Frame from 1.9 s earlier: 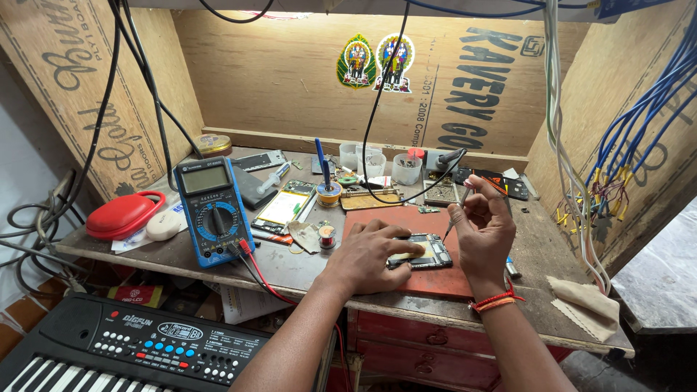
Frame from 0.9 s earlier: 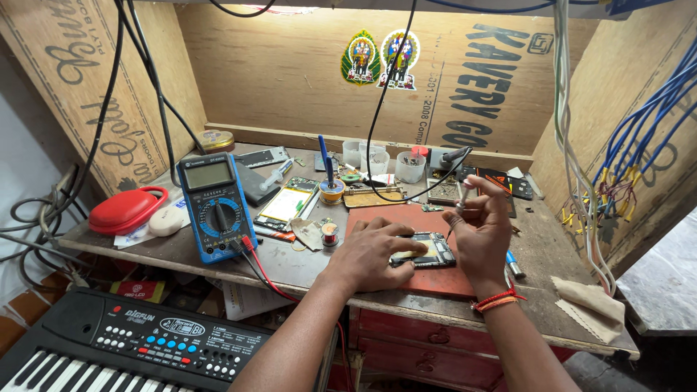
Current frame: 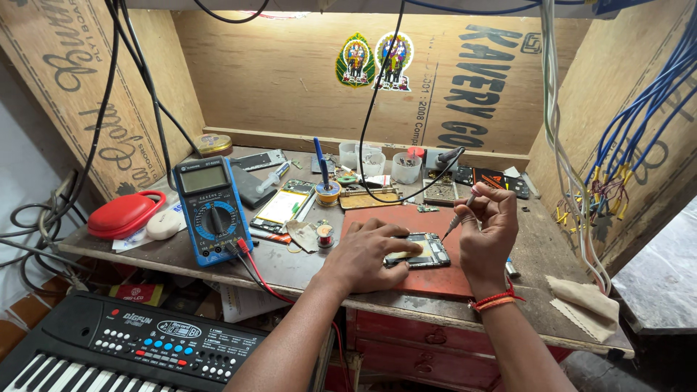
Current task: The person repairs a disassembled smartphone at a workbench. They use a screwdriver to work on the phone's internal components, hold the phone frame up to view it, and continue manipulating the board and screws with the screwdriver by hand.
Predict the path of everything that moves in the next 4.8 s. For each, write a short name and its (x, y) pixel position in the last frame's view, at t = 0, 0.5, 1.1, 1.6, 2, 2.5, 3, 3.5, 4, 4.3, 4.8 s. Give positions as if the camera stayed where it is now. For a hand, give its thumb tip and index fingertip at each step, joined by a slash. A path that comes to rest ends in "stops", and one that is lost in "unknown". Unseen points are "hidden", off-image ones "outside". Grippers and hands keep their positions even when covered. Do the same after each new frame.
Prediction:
silver precision screwdriver with pink cap: (461, 213) (464, 207) (457, 208) (456, 206) (450, 205) stops
right hand: (461, 205)/(477, 190) (465, 204)/(485, 183) (458, 203)/(479, 182) (455, 203)/(476, 181) (449, 205)/(463, 181) (443, 204)/(461, 181) (445, 203)/(462, 180) (450, 204)/(460, 179) (441, 205)/(458, 179) (451, 201)/(462, 177) (455, 208)/(463, 177)

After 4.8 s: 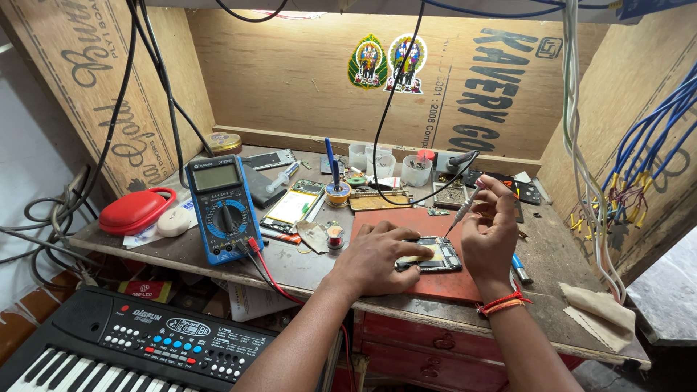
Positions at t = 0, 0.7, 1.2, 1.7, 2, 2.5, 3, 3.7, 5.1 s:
silver precision screwdriver with pink cap: (464, 209) (462, 208) (463, 209) (464, 210) (465, 211) (468, 211) (466, 212) (464, 212) (481, 218)
left hand: (414, 271)/(430, 256) (414, 271)/(428, 257) (415, 271)/(430, 257) (414, 271)/(429, 257) (413, 271)/(429, 257) (414, 271)/(429, 258) (414, 271)/(429, 257) (415, 272)/(429, 257) (411, 274)/(412, 222)
right hand: (473, 211)/(483, 179) (468, 221)/(478, 179) (456, 208)/(476, 182) (458, 207)/(481, 185) (460, 206)/(483, 188) (467, 208)/(487, 188) (466, 208)/(484, 188) (463, 209)/(481, 187) (485, 213)/(511, 189)

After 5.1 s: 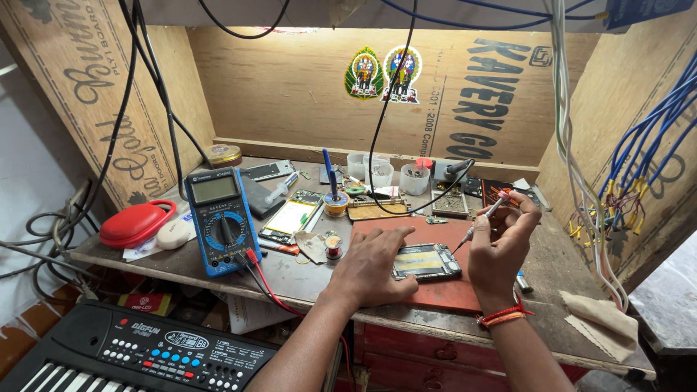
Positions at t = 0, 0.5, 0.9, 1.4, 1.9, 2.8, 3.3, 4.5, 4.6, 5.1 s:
disassembled black smartphone: (424, 262) (423, 263) (424, 262) (424, 258) (425, 254) (412, 243) (411, 236) (429, 225) (430, 224) (415, 227)
silver precision screwdriver with pink cap: (479, 223) (485, 226) (487, 224) (499, 222) (498, 220) (461, 239) (467, 233) (463, 240) (463, 240) (451, 244)
left hand: (410, 282)/(410, 228) (409, 282)/(409, 231) (410, 280)/(409, 231) (412, 272)/(410, 232) (415, 260)/(407, 243) (401, 236)/(389, 242) (386, 222)/(378, 222) (413, 259)/(401, 257) (415, 265)/(407, 256) (420, 274)/(404, 211)
right hand: (484, 218)/(509, 194) (488, 221)/(510, 195) (492, 219)/(515, 195) (506, 220)/(534, 194) (504, 215)/(506, 197) (441, 223)/(443, 218) (448, 218)/(442, 214) (426, 233)/(456, 190) (425, 238)/(456, 190) (413, 261)/(428, 198)

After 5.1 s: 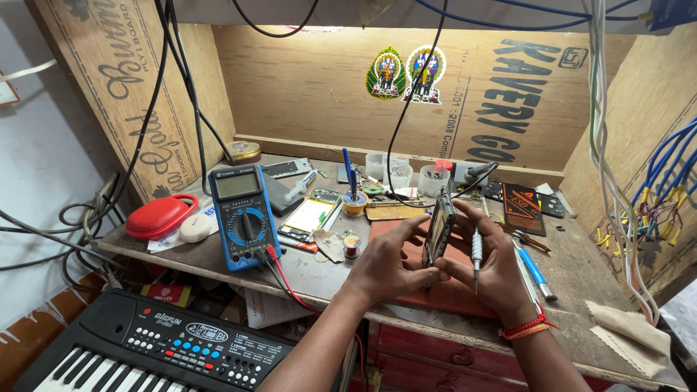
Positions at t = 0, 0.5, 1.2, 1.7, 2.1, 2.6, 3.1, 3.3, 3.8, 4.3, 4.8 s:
right hand: (437, 264)/(454, 201) (435, 266)/(445, 205) (440, 266)/(447, 208) (442, 264)/(449, 208) (444, 259)/(455, 208) (447, 254)/(459, 208) (442, 265)/(448, 207) (441, 266)/(448, 208) (441, 264)/(449, 207) (439, 261)/(452, 205) (447, 257)/(464, 202)

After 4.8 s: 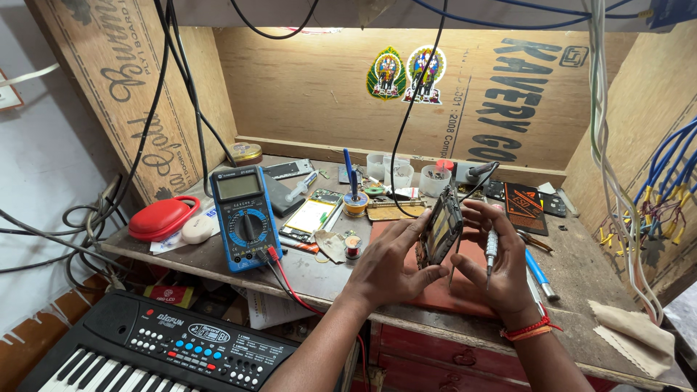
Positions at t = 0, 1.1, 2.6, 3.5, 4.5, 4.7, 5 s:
disassembled black smartphone: (442, 226) (437, 230) (432, 234) stops
left hand: (447, 274)/(425, 207) (441, 268)/(419, 207) (428, 268)/(424, 214) (426, 270)/(427, 213) (428, 281)/(426, 208) stops
right hand: (449, 257)/(465, 202) (450, 252)/(457, 208) (435, 263)/(454, 210) stops

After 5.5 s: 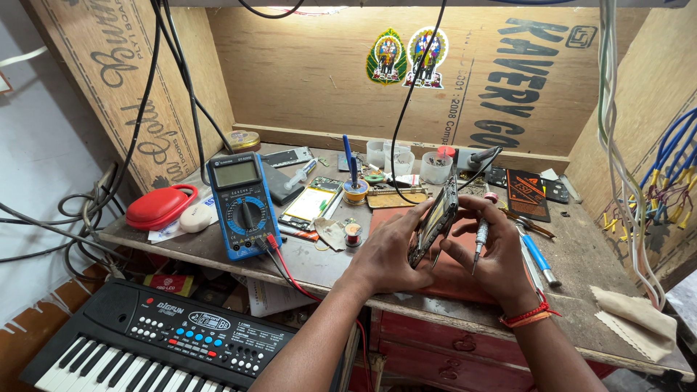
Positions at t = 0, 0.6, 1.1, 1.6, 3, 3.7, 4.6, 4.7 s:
disassembled black smartphone: (433, 222) (435, 222) (433, 223) (430, 219) (425, 208) stops
left hand: (428, 266)/(428, 196) (437, 255)/(429, 194) (431, 260)/(428, 196) (425, 257)/(427, 196) (409, 240)/(416, 195) (403, 228)/(406, 212) (405, 223)/(409, 213) (405, 223)/(408, 213)
right hand: (441, 243)/(454, 199) (442, 242)/(454, 198) (442, 244)/(451, 201) (435, 243)/(451, 200) (439, 233)/(443, 193) (446, 230)/(446, 202) stops

